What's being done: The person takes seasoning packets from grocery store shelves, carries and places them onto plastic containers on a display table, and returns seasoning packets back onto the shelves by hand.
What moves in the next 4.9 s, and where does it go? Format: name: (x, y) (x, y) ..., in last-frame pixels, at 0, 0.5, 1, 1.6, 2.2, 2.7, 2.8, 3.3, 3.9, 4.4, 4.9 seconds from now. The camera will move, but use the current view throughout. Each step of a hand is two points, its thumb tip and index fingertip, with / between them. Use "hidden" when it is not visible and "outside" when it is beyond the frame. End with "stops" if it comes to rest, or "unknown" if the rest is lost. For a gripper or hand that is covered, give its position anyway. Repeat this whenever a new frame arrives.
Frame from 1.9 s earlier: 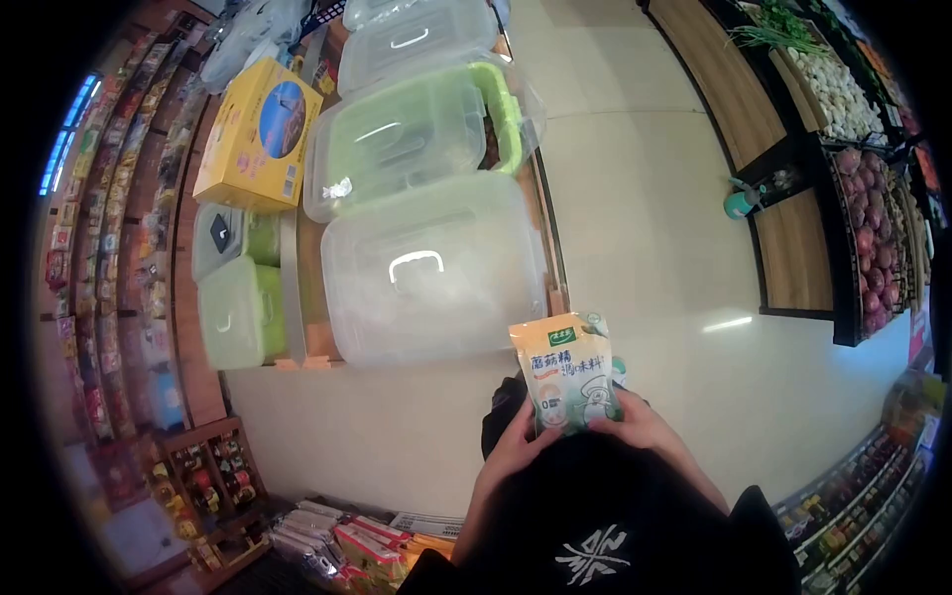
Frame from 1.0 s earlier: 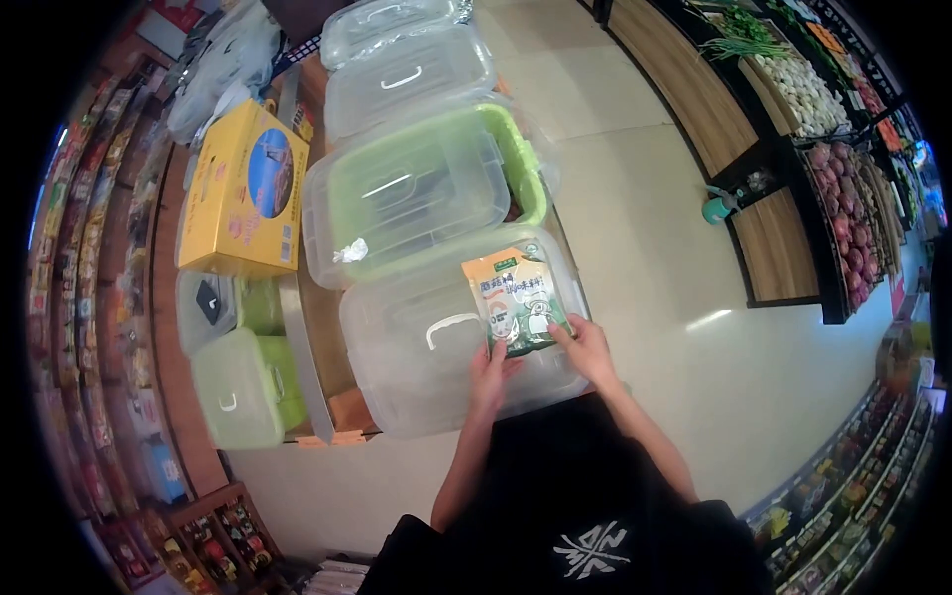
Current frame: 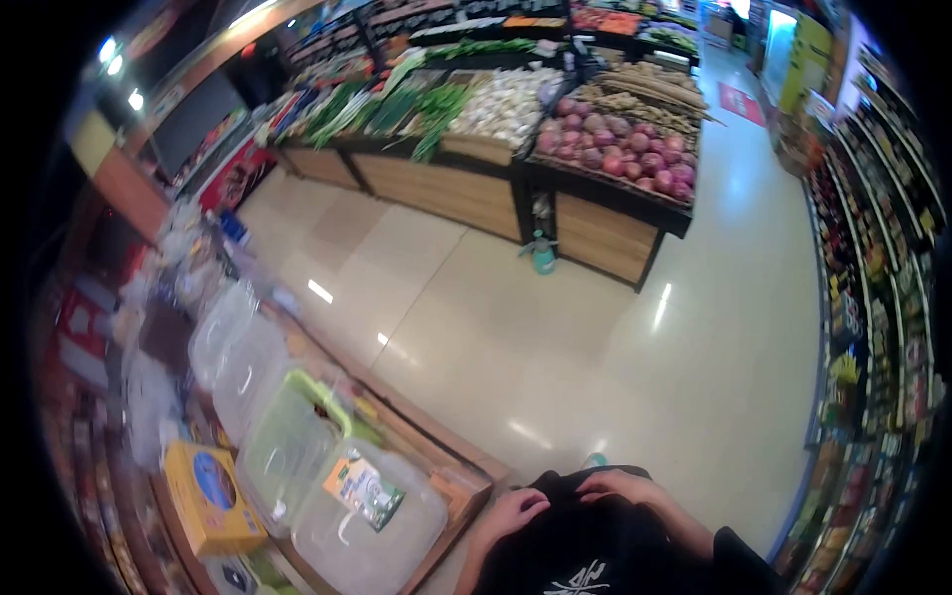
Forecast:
left hand: (547, 504)/(545, 499) (602, 487)/(589, 489) (638, 415)/(640, 413) (674, 337)/(668, 332) (778, 301)/(774, 301) (815, 314)/(810, 310) (815, 317)/(809, 313) (849, 313)/(847, 313) (867, 295)/(866, 299) (868, 285)/(864, 290) (884, 269)/(880, 270)
right hand: (587, 497)/(581, 492) (644, 453)/(646, 451) (666, 419)/(664, 412) (709, 329)/(708, 329) (763, 307)/(763, 311) (802, 377)/(798, 384) (805, 378)/(801, 386) (844, 349)/(844, 354) (920, 183)/(919, 192) (884, 257)/(884, 256) (891, 283)/(892, 285)

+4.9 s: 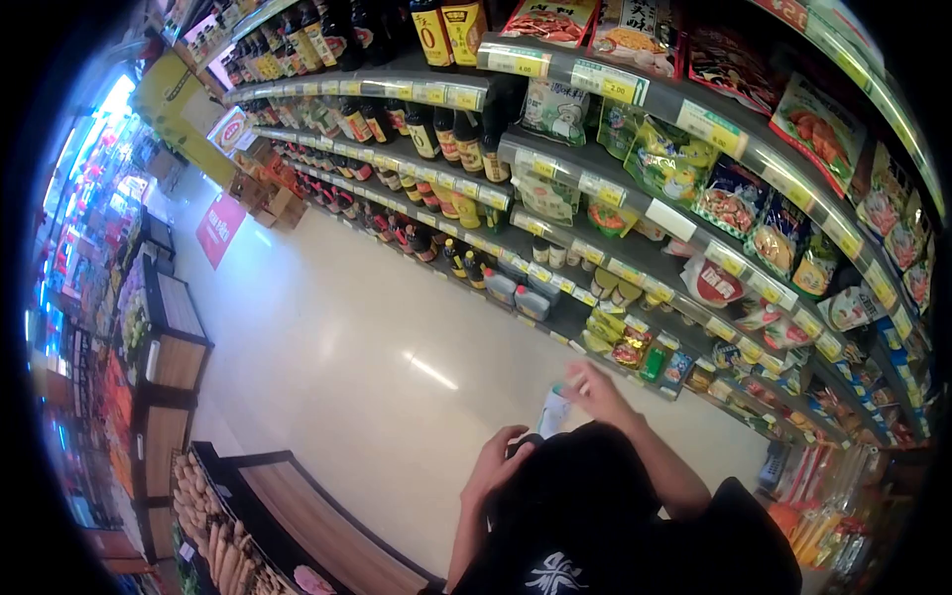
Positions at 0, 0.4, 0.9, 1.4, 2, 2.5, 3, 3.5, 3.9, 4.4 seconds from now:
yellow, white and green mushroom seasoning packet: (555, 110) (555, 110) (555, 110) (539, 120) (542, 252) (538, 360) (505, 425) (497, 538) outside outside
left hand: (532, 447)/(524, 429) (531, 304)/(530, 289) (533, 121)/(521, 108) (520, 120)/(513, 103) (526, 290)/(528, 279) (531, 382)/(539, 382) (519, 448)/(528, 443) (502, 550)/(505, 535) outside outside
right hand: (566, 393)/(569, 368) (571, 192)/(581, 168) (550, 122)/(573, 124) (556, 114)/(570, 115) (560, 281)/(566, 268) (569, 382)/(557, 371) (534, 417)/(538, 419) (523, 532)/(525, 525) (513, 593)/(492, 584) outside

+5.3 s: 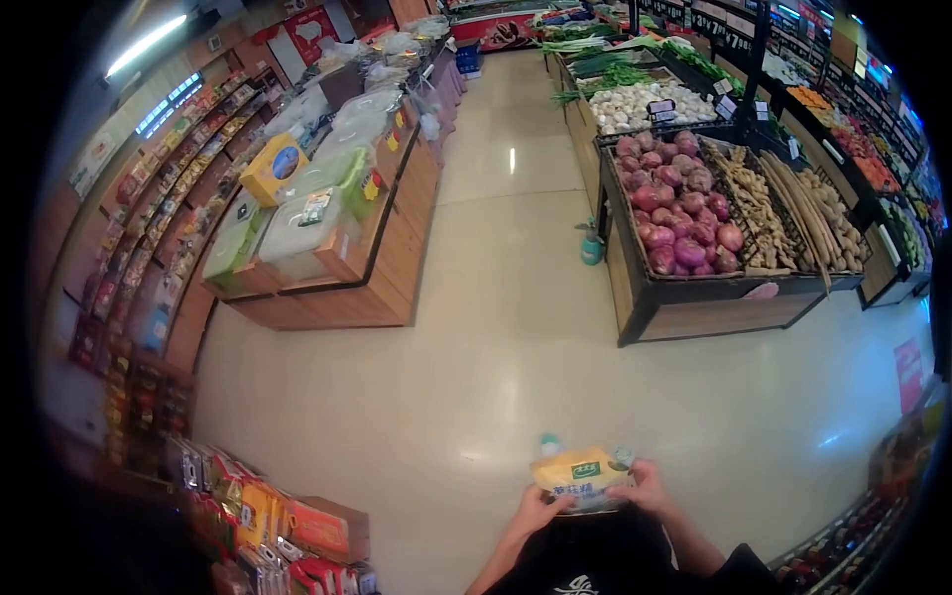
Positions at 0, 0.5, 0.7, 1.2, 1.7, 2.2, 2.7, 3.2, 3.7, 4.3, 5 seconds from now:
yellow, white and green mushroom seasoning packet: (583, 479) (514, 405) (487, 394) (422, 352) (348, 334) (336, 295) (338, 237) (331, 217) (312, 205) (279, 196) (283, 194)
left hand: (571, 498)/(569, 481) (514, 438)/(514, 424) (494, 429)/(496, 421) (433, 374)/(439, 372) (362, 353)/(370, 354) (348, 315)/(354, 318) (344, 267)/(348, 273) (340, 248)/(343, 246) (320, 234)/(324, 234) (286, 223)/(291, 221) (289, 214)/(285, 210)
right hand: (608, 494)/(607, 467) (537, 426)/(536, 410) (513, 414)/(513, 403) (453, 373)/(454, 371) (378, 347)/(381, 351) (367, 307)/(369, 317) (358, 256)/(360, 260) (350, 239)/(352, 240) (320, 225)/(325, 227) (291, 212)/(301, 211) (299, 224)/(312, 220)

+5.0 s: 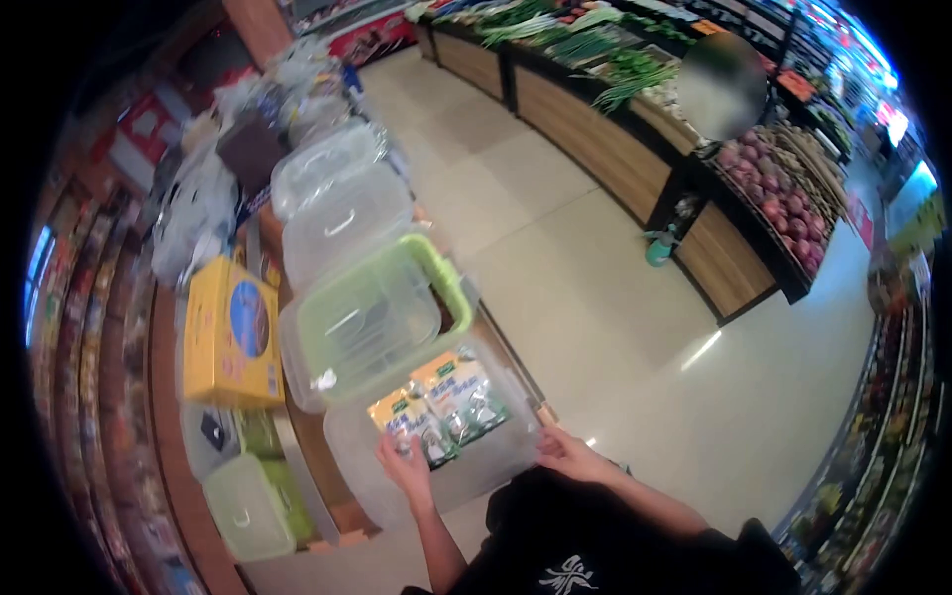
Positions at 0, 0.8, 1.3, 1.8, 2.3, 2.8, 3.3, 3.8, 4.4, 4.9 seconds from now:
yellow, white and green mushroom seasoning packet: (414, 425) (486, 454) hidden hidden hidden hidden hidden hidden hidden hidden
left hand: (418, 441)/(394, 436) (693, 492)/(690, 482) (755, 484)/(750, 485) (768, 465)/(760, 460) (815, 419)/(812, 412) (871, 424)/(870, 424) (889, 454)/(893, 453) (891, 427)/(889, 427) (901, 416)/(899, 415) (911, 427)/(910, 427)
right hand: (540, 460)/(539, 433) (731, 478)/(729, 470) (762, 494)/(759, 489) (792, 481)/(788, 480) (832, 454)/(830, 456) (843, 440)/(842, 441) (859, 434)/(857, 430) (874, 435)/(869, 439) (890, 445)/(887, 451) (912, 448)/(912, 450)

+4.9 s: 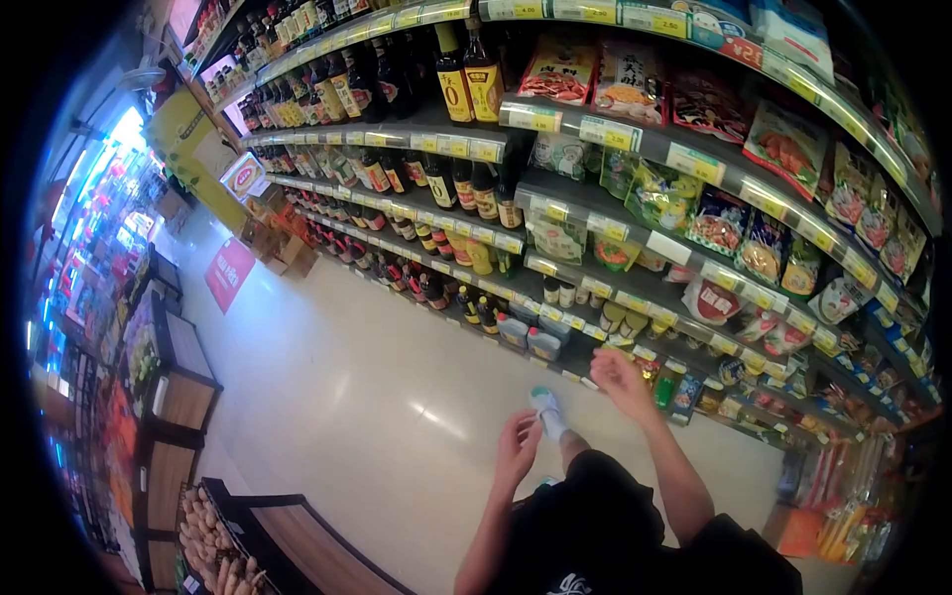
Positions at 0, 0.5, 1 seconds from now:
left hand: (540, 422)/(535, 410) (546, 216)/(550, 216) (539, 175)/(543, 178)
right hand: (594, 373)/(596, 355) (569, 180)/(584, 168) (556, 160)/(568, 158)

